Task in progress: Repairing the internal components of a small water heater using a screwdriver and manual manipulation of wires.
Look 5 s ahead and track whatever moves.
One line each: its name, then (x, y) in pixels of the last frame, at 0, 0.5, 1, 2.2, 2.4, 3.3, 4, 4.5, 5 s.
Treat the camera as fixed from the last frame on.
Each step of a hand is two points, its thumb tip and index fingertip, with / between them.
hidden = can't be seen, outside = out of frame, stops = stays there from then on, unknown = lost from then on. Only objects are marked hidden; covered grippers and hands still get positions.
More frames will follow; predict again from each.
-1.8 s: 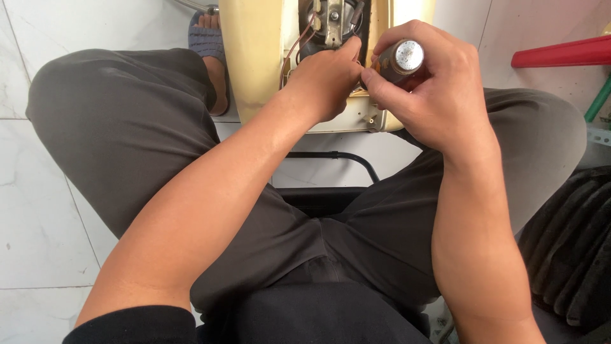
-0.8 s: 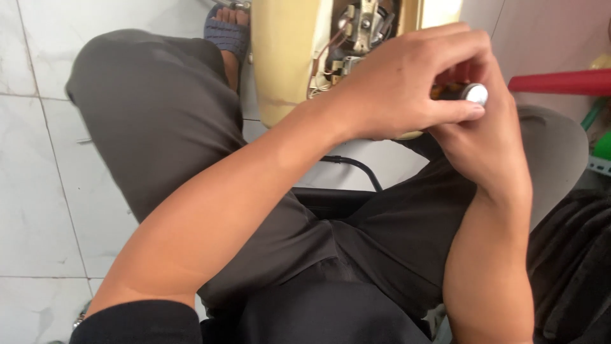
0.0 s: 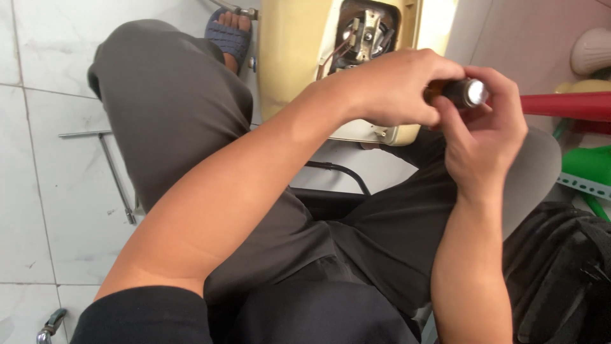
screwdriver with amber and black handle: (453, 93) (447, 101) (449, 100) (440, 92) (446, 93) (456, 120) (462, 104) (458, 105) (465, 108)
left hand: (424, 116)/(441, 106) (408, 116)/(429, 97) (408, 111)/(431, 97) (394, 111)/(412, 75) (402, 119)/(415, 94) (429, 145)/(447, 106) (453, 126)/(455, 97) (444, 128)/(453, 101) (452, 127)/(467, 97)
right hand: (438, 100)/(468, 72) (445, 122)/(481, 64) (448, 121)/(481, 70) (473, 115)/(495, 80) (475, 121)/(496, 97) (467, 136)/(495, 96) (458, 119)/(491, 93) (465, 122)/(480, 83) (461, 117)/(487, 90)

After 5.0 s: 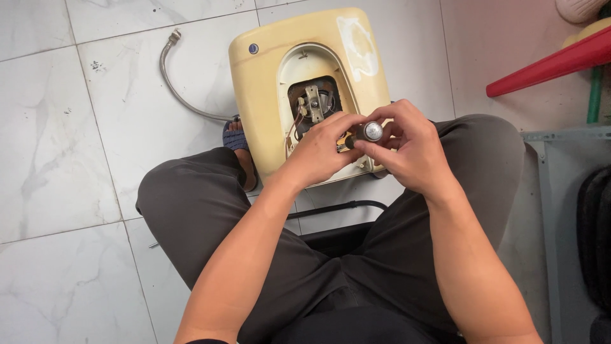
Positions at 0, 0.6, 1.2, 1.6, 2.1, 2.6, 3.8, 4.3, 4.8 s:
left hand: (364, 150)/(368, 123) (352, 151)/(366, 124) (359, 159)/(372, 127) (355, 156)/(369, 122) (352, 155)/(370, 120) (352, 157)/(369, 123) (356, 151)/(367, 116) (354, 155)/(370, 117) (362, 151)/(369, 117)
right hand: (362, 142)/(370, 118) (364, 141)/(366, 116) (360, 147)/(367, 123) (359, 146)/(365, 115) (363, 141)/(363, 118) (359, 143)/(361, 118) (359, 144)/(360, 109) (357, 141)/(359, 113) (359, 143)/(371, 122)

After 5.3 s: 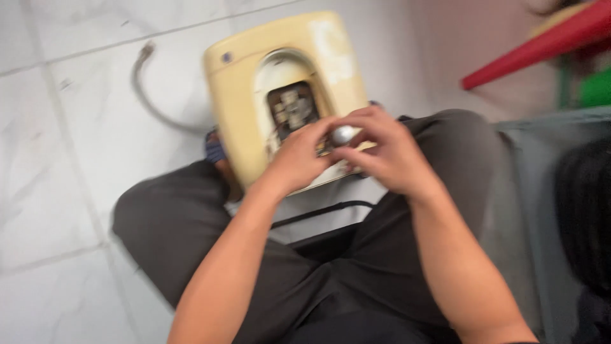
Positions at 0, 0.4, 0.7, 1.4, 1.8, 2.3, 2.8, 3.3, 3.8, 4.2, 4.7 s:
screwdriver with amber and black handle: (339, 138) (320, 141) (315, 140) (317, 142) (326, 147) (332, 132) (331, 133) (335, 134) (334, 133) (336, 134) (338, 148)
left hand: (345, 155)/(344, 123) (314, 165)/(326, 129) (312, 161)/(316, 135) (314, 163)/(318, 142) (330, 164)/(338, 133) (329, 154)/(331, 123) (327, 153)/(332, 128) (328, 152)/(331, 138) (325, 154)/(329, 129) (328, 150)/(332, 127) (328, 160)/(333, 144)
right hand: (336, 152)/(337, 120) (326, 153)/(332, 135) (331, 155)/(327, 129) (330, 162)/(329, 132) (323, 161)/(324, 133) (322, 145)/(327, 123) (320, 139)/(335, 124) (318, 141)/(325, 124) (318, 137)/(328, 122) (318, 138)/(326, 124) (307, 142)/(323, 137)

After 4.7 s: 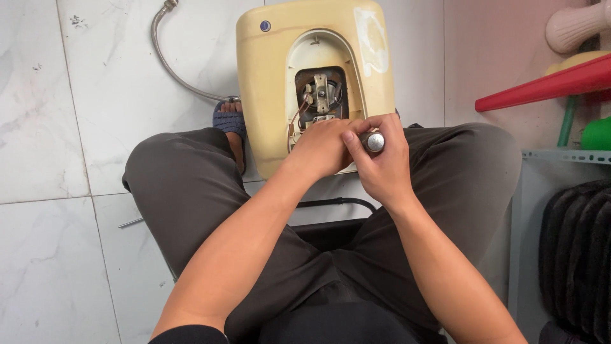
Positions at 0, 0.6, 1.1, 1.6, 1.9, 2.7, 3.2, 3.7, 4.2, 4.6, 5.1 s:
screwdriver with amber and black handle: (371, 141) (374, 136) (373, 131) (373, 126) (370, 123) (371, 128) (371, 125) (372, 123) (375, 123) (369, 117) (367, 119)
left hand: (351, 154)/(357, 139) (357, 153)/(352, 142) (350, 151)/(354, 131) (354, 147)/(354, 131) (355, 143)/(349, 131) (355, 144)/(352, 142) (356, 146)/(348, 141) (355, 142)/(352, 134) (356, 143)/(343, 143) (349, 141)/(332, 143) (344, 141)/(327, 149)
right hand: (342, 131)/(357, 129) (346, 127)/(358, 125) (342, 136)/(363, 123) (355, 130)/(361, 114) (358, 124)/(365, 110) (352, 126)/(364, 119) (357, 121)/(367, 121) (358, 116)/(371, 121) (352, 116)/(371, 114) (338, 109)/(332, 111) (341, 106)/(342, 123)

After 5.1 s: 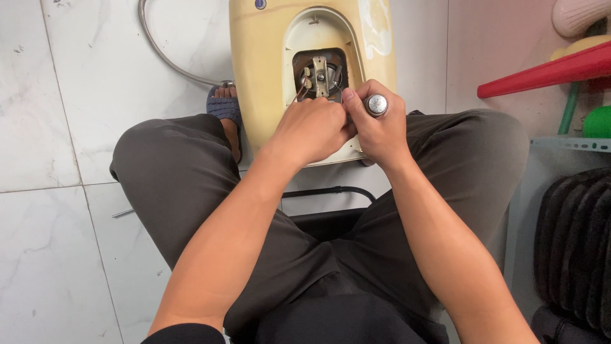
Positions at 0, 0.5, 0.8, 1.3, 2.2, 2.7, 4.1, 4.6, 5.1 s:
screwdriver with amber and black handle: (372, 106) (376, 104) (373, 106) (352, 105) (344, 104) (355, 97) (362, 111) (365, 115) (371, 118)
left hand: (348, 130)/(329, 138) (374, 111)/(369, 85) (377, 123)/(368, 89) (364, 117)/(356, 83) (363, 110)/(357, 74) (364, 104)/(365, 75) (370, 97)/(370, 73) (377, 100)/(376, 83) (387, 102)/(384, 93)
right hand: (345, 92)/(345, 111) (346, 92)/(350, 110) (347, 90)/(348, 111) (333, 92)/(336, 100) (324, 119)/(322, 119) (327, 98)/(335, 114) (348, 92)/(355, 97) (326, 106)/(332, 106) (312, 119)/(317, 113)

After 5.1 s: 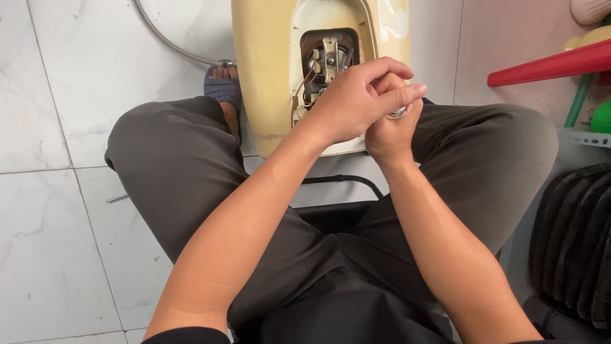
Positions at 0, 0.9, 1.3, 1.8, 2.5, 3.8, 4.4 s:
screwdriver with amber and black handle: (396, 112) (397, 113) (384, 117) (380, 125) (389, 100) (410, 114) (415, 116)
left hand: (417, 96)/(409, 85) (417, 103)/(409, 52) (410, 107)/(397, 40) (418, 108)/(399, 59) (419, 106)/(409, 74) (418, 107)/(417, 54) (431, 110)/(426, 47)
right hand: (332, 110)/(339, 104) (353, 120)/(355, 105) (358, 133)/(358, 126) (353, 146)/(355, 126) (355, 103)/(357, 98) (380, 114)/(377, 102) (378, 101)/(382, 109)

